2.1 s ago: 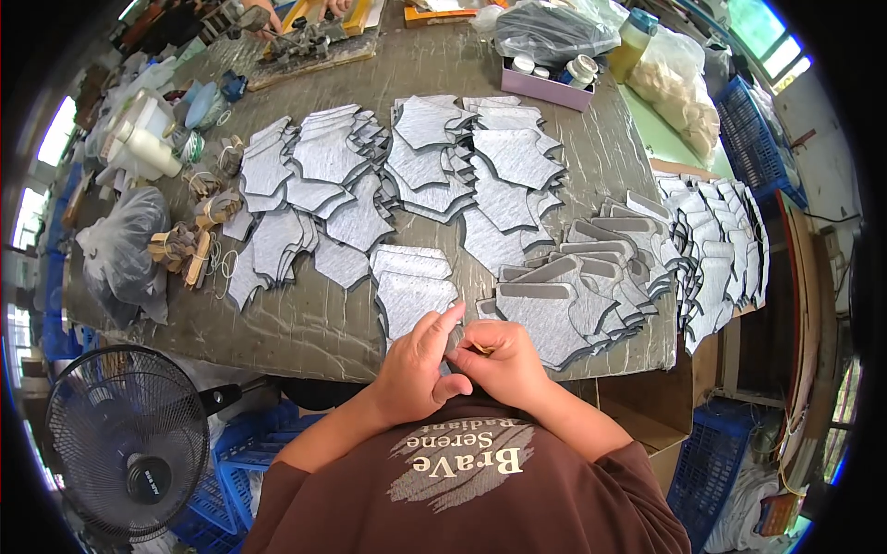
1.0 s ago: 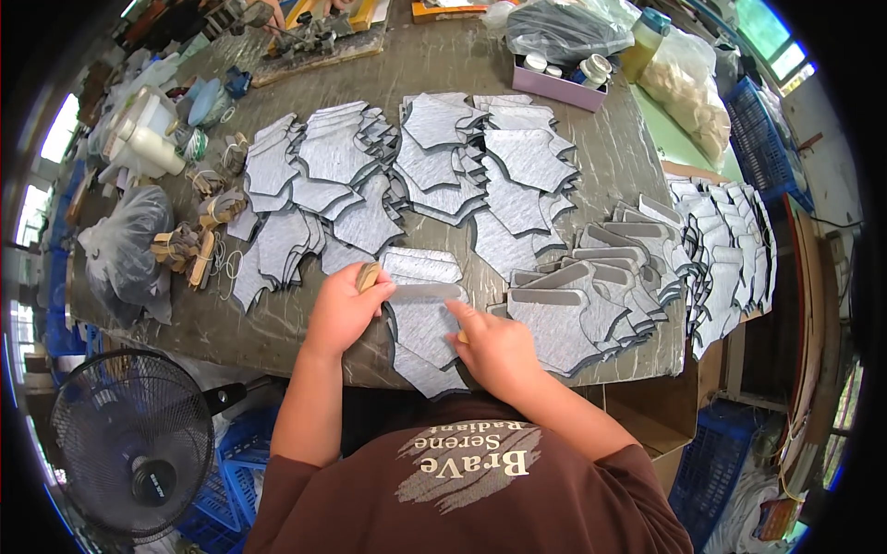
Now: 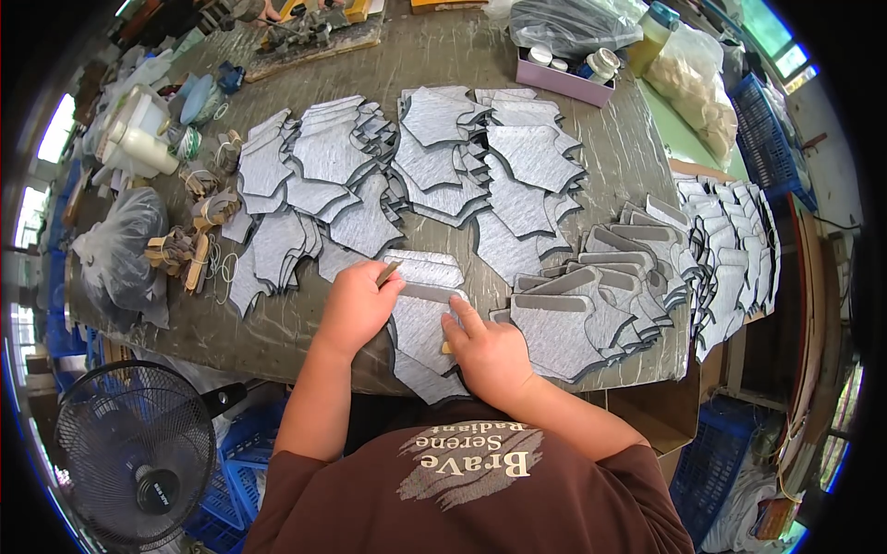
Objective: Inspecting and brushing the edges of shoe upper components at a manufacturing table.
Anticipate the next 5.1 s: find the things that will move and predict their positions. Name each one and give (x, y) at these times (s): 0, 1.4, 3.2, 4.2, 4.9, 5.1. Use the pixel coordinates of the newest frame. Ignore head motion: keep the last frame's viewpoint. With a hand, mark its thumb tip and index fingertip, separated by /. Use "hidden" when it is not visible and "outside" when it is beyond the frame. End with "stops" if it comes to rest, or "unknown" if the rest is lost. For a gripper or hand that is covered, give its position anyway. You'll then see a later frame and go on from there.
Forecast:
bundle of gray strips with tan backing: (387, 273) (450, 320) (352, 303) (367, 271) (364, 291) (357, 311)
gray fabric shoe panel: (430, 274) (430, 274) (430, 274) (430, 274) (417, 322) (424, 334)
dark gray adhesive strip: (431, 292) (566, 295) stops
yellow backing paper scraps: (448, 346) (483, 333) (656, 393) hidden hidden hidden
left hand: (399, 284)/(392, 282) (441, 330)/(453, 303) (380, 306)/(379, 303) (387, 284)/(382, 284) (381, 294)/(376, 292) (384, 309)/(379, 308)
right hand: (462, 347)/(454, 322) (454, 340)/(455, 342) (675, 394)/(676, 390) (436, 344)/(435, 304) (439, 330)/(440, 292) (445, 320)/(448, 296)

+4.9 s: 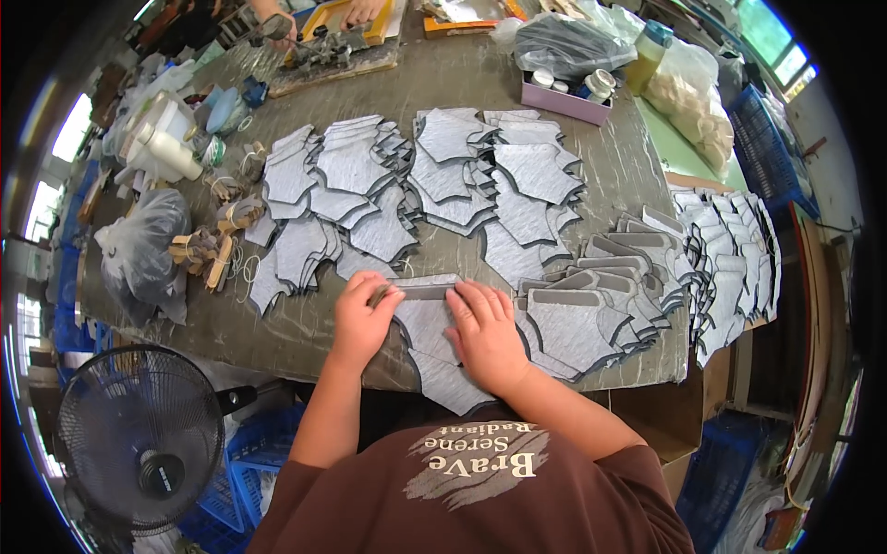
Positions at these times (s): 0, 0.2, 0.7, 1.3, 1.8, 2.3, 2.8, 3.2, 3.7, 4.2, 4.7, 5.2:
bundle of gray strips with tan backing: (378, 295) (371, 312) (402, 308) (446, 322) (452, 331) (418, 331) (386, 268) (391, 268) (403, 274) (382, 307) (416, 327) (455, 333)
gray fabric shoe panel: (428, 321) (434, 332) (508, 306) (566, 316) (566, 316) (566, 316) (566, 316) (566, 316) (566, 316) (566, 316) hidden hidden
gray fabric shoe panel: (427, 280) (427, 280) (427, 280) (427, 280) (427, 280) (427, 280) (427, 280) (427, 280) (427, 280) (449, 325) (560, 317) (559, 327)
dark gray adhesive strip: (424, 292) (425, 306) (527, 268) (563, 286) (563, 286) (563, 286) (563, 286) (563, 286) (563, 286) (563, 286) hidden hidden
dark gray adhesive strip: hidden hidden hidden hidden hidden (458, 326) (434, 282) (433, 283) (435, 283) (453, 296) (557, 287) (546, 300)
left hand: (394, 298)/(390, 296) (397, 312)/(392, 310) (421, 320)/(414, 299) (441, 333)/(451, 310) (449, 342)/(459, 319) (434, 332)/(431, 326) (402, 278)/(402, 280) (404, 279)/(403, 280) (407, 281)/(398, 278) (404, 318)/(410, 311) (409, 322)/(433, 308) (451, 347)/(461, 321)
right hand: (449, 332)/(450, 296) (454, 323)/(457, 299) (541, 288)/(549, 284) (479, 335)/(477, 327) (461, 338)/(463, 342) (480, 321)/(481, 321) (462, 327)/(465, 316) (468, 330)/(466, 315) (468, 328)/(469, 314) (489, 295)/(489, 294) (579, 298)/(580, 283) (466, 343)/(468, 338)

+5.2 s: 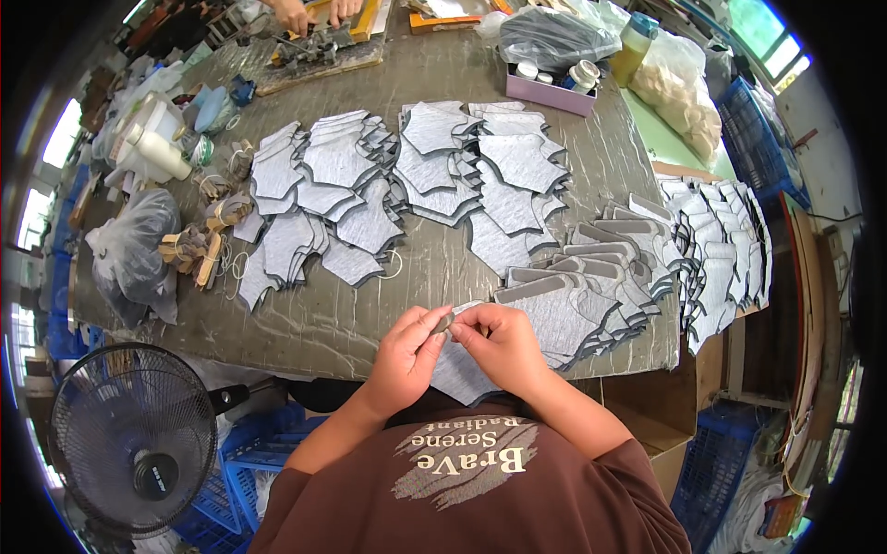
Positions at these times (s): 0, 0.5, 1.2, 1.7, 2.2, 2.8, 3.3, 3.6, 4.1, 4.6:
bundle of gray strips with tan backing: (442, 323) (442, 323) (432, 343) (397, 317) (405, 314) (406, 318) (386, 319) (402, 317) (428, 318) (441, 327)
gray fabric shoe panel: (460, 373) (460, 373) (460, 373) (460, 373) (460, 373) (460, 373) (452, 364) (463, 376) (547, 323) (547, 323)
gray fabric shoe panel: (468, 306) (468, 306) (468, 306) (468, 306) (468, 306) (468, 306) (468, 306) (455, 331) (451, 358) (451, 358)
dark gray adhesive strip: hidden hidden (472, 364) (451, 333) (451, 332) (452, 330) (441, 340) (462, 358) (536, 296) (536, 296)
left hand: (439, 337)/(448, 310) (440, 333)/(448, 309) (449, 350)/(449, 338) (417, 327)/(412, 331) (424, 326)/(419, 329) (419, 325)/(413, 320) (411, 328)/(412, 316) (418, 329)/(419, 319) (415, 325)/(435, 309) (438, 339)/(444, 313)
right hand: (454, 333)/(456, 328) (453, 328)/(453, 328) (465, 330)/(464, 332) (479, 374)/(476, 362) (487, 376)/(475, 361) (481, 371)/(478, 358) (472, 351)/(482, 344) (495, 352)/(504, 347) (479, 330)/(477, 322) (449, 335)/(451, 336)

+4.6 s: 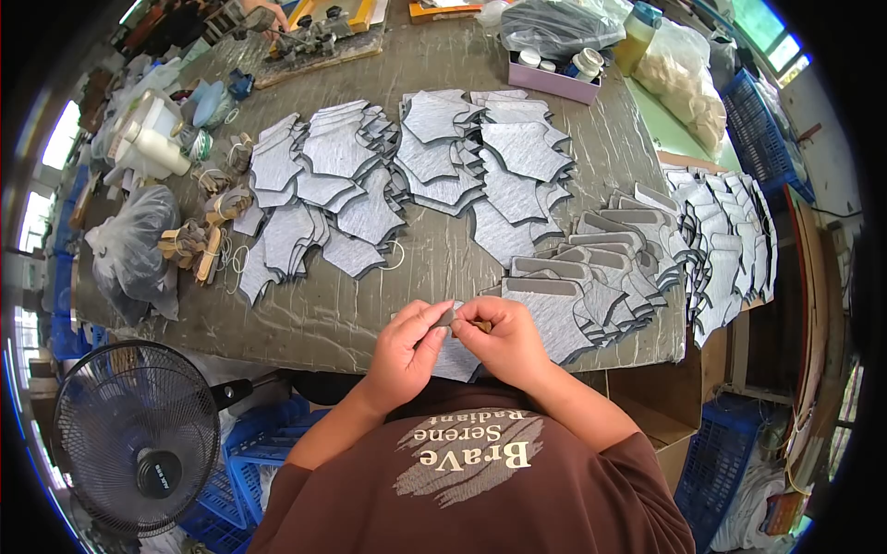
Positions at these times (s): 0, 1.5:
bundle of gray strips with tan backing: (445, 319) (383, 307)
left hand: (442, 331)/(448, 304) (400, 316)/(395, 320)
right hand: (453, 326)/(455, 327) (470, 354)/(464, 341)

